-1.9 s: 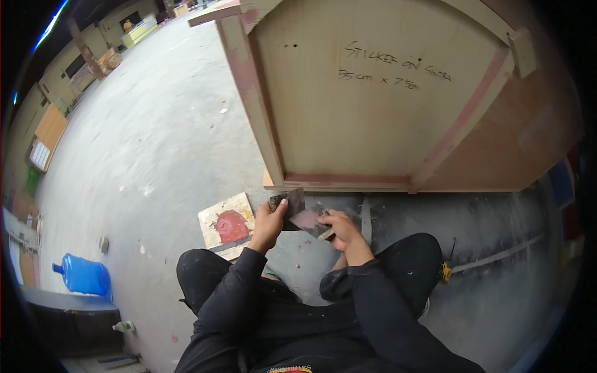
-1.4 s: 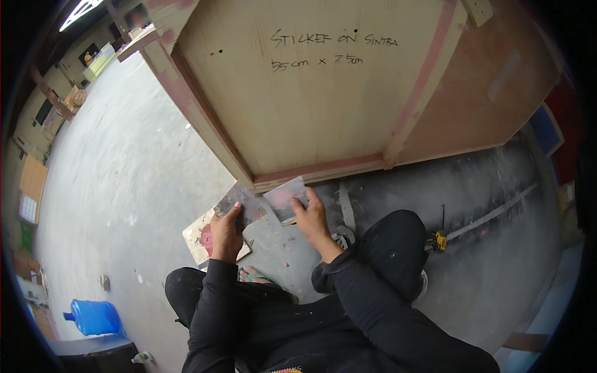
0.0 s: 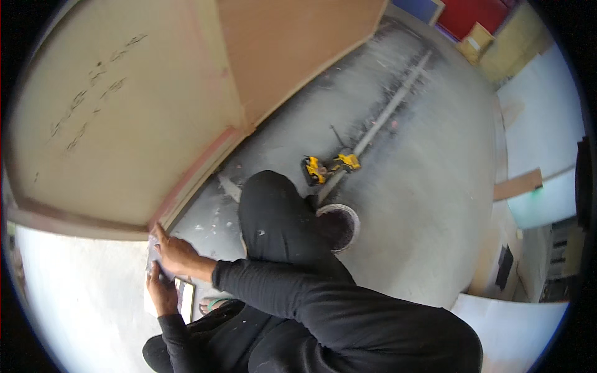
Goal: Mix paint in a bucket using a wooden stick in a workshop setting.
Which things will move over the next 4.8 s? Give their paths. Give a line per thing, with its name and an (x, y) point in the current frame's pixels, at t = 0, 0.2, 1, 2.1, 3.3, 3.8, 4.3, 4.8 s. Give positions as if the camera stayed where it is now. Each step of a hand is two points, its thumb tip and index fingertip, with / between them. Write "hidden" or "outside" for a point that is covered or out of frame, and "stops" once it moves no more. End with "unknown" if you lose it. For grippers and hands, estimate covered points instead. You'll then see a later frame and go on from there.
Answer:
dark metal putty scraper: (155, 264) (186, 250) hidden hidden hidden hidden hidden hidden
left hand: (154, 263)/(161, 255) (184, 253)/(180, 249) (208, 256)/(202, 257) outside unknown
right hand: (159, 251)/(161, 224) (180, 209)/(184, 188) (197, 272)/(200, 266) (105, 270)/(112, 267) (74, 334)/(75, 331) unknown

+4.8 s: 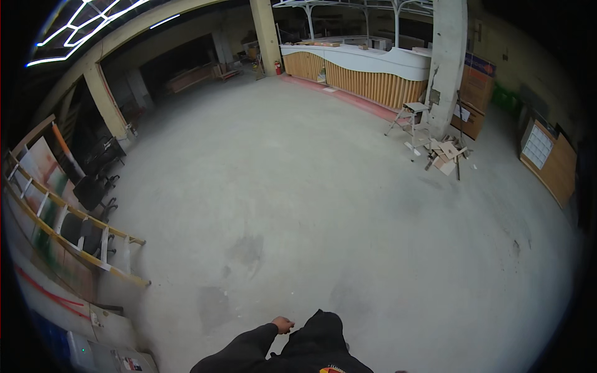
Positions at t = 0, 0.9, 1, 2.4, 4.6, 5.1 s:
thin wooden stick: hidden hidden hidden hidden (442, 134) (458, 122)
left hand: (295, 323)/(292, 328) (404, 199)/(402, 202) (405, 201)/(402, 204) (454, 158)/(450, 164) (445, 80)/(446, 76) (455, 76)/(456, 71)
right hand: (396, 372)/(395, 371) (452, 288)/(449, 291) (457, 280)/(454, 283) (489, 154)/(489, 157) (450, 140)/(449, 141) (464, 128)/(463, 128)

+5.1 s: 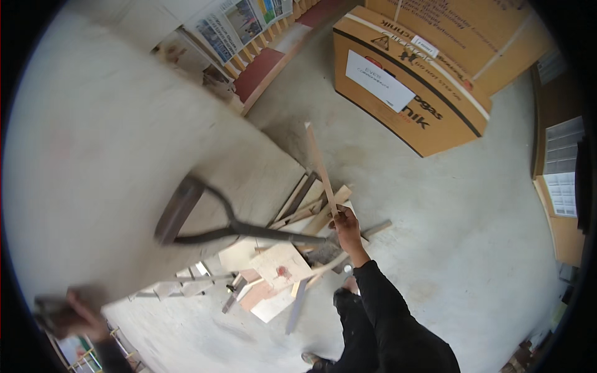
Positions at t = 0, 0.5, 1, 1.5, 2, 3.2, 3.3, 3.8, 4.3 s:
thin wooden stick: (322, 171) (228, 350) outside outside outside outside outside outside outside
left hand: (65, 294)/(45, 301) outside outside outside outside outside outside outside outside
right hand: (336, 215)/(334, 208) outside outside outside outside outside outside outside outside

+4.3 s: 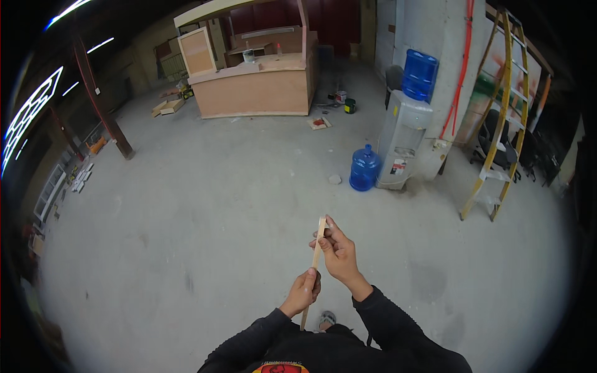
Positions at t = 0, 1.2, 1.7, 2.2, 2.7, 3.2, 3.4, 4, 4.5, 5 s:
thin wooden stick: (313, 269) (292, 120) (285, 100) (274, 87) (261, 84) (268, 74) (277, 73) (302, 67) (318, 65) (345, 80)
left hand: (312, 267)/(317, 284) (293, 130)/(298, 137) (286, 107)/(288, 111) (276, 92)/(278, 94) (262, 90)/(266, 94) (268, 80)/(271, 82) (277, 81)/(280, 83) (302, 73)/(304, 77) (317, 69)/(320, 72) (336, 80)/(336, 83)
right hand: (323, 238)/(328, 216) (293, 103)/(296, 99) (283, 86)/(281, 87) (275, 74)/(273, 75) (259, 76)/(258, 77) (268, 67)/(267, 68) (277, 64)/(277, 65) (303, 60)/(304, 60) (320, 58)/(321, 59) (345, 79)/(344, 80)

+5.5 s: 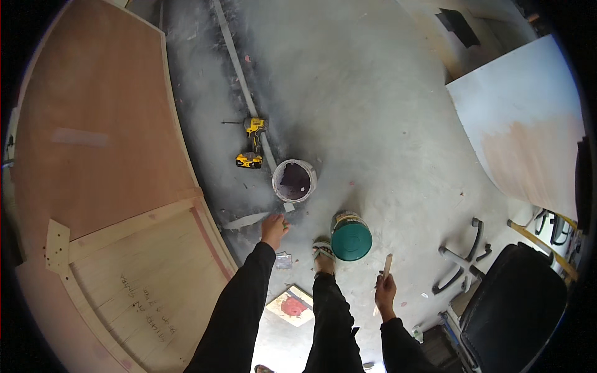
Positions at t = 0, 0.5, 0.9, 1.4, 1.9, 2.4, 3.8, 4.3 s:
thin wooden stick: (383, 283) (378, 309) (391, 295) (340, 285) (294, 354) (246, 368) outside outside
white bucket of purple paint: (294, 181) (295, 183) (296, 224) outside outside outside outside outside
left hand: (281, 214)/(285, 216) (297, 201)/(299, 200) (295, 241)/(298, 243) outside outside outside outside outside
right hand: (380, 275)/(379, 273) (375, 299)/(374, 303) (387, 292)/(389, 288) (347, 292)/(349, 287) (302, 356)/(304, 352) (251, 372)/(254, 368) outside outside

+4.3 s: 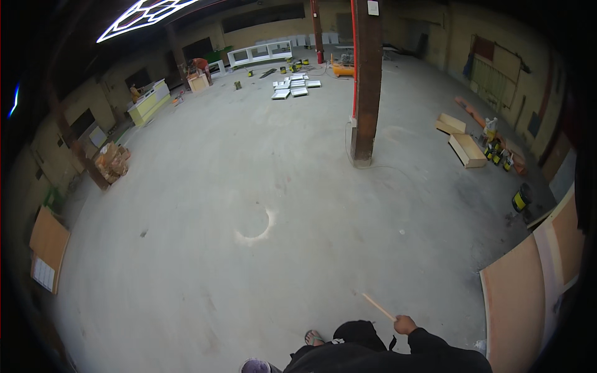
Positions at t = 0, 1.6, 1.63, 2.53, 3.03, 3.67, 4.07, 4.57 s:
thin wooden stick: (384, 311) (341, 174) (341, 167) (345, 132) (348, 88) (348, 88) (351, 82) (340, 69)
white bucket of purple paint: (258, 367) (247, 164) (249, 162) (278, 117) (291, 99) (298, 93) (305, 78) (310, 80)
left hand: outside (246, 168)/(243, 172) (247, 164)/(244, 168) (274, 117)/(274, 118) (287, 98)/(287, 100) (297, 93)/(296, 94) (303, 77)/(303, 79) (310, 79)/(309, 80)
right hand: (395, 322)/(396, 322) (342, 177)/(345, 181) (342, 169)/(345, 173) (345, 132)/(346, 135) (350, 89)/(351, 91) (350, 87)/(349, 88) (353, 82)/(355, 83) (344, 69)/(346, 69)

